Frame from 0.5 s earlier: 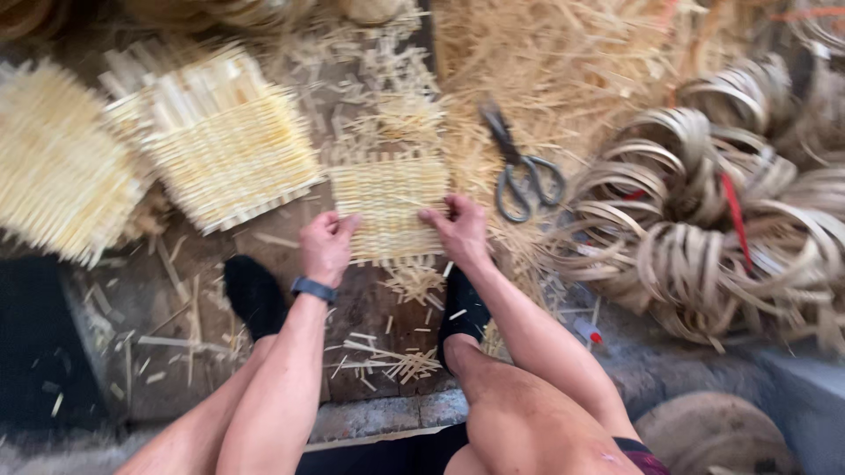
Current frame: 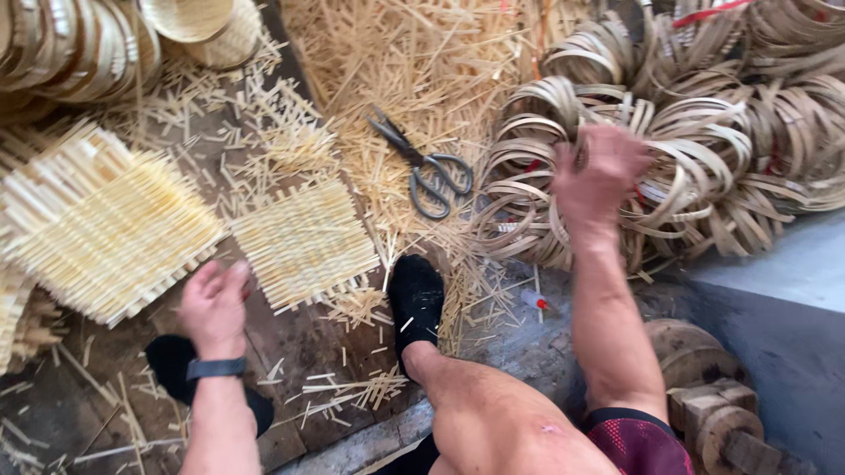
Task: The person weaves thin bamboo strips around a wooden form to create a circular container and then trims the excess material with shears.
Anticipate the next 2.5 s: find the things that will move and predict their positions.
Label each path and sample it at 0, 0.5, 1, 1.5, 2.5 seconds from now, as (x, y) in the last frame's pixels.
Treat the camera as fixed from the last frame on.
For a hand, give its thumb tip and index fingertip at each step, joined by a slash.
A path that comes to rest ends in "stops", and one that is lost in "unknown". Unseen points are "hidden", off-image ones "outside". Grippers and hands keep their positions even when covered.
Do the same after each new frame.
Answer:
bundle of bamboo hoops: (684, 161) (703, 160) (666, 125) stops
small stack of bamboo hoops: hidden hidden (458, 90) (455, 117) (455, 117)
single thin bamboo hoop: hidden hidden hidden (458, 185) (362, 305)
left hand: (238, 269)/(219, 263) (225, 273)/(217, 266) (218, 278)/(210, 272) (264, 251)/(262, 248) (279, 221)/(341, 266)
right hand: (562, 153)/(581, 138) (740, 182)/(753, 142) (485, 123)/(506, 109) (485, 137)/(485, 135) (336, 277)/(312, 263)

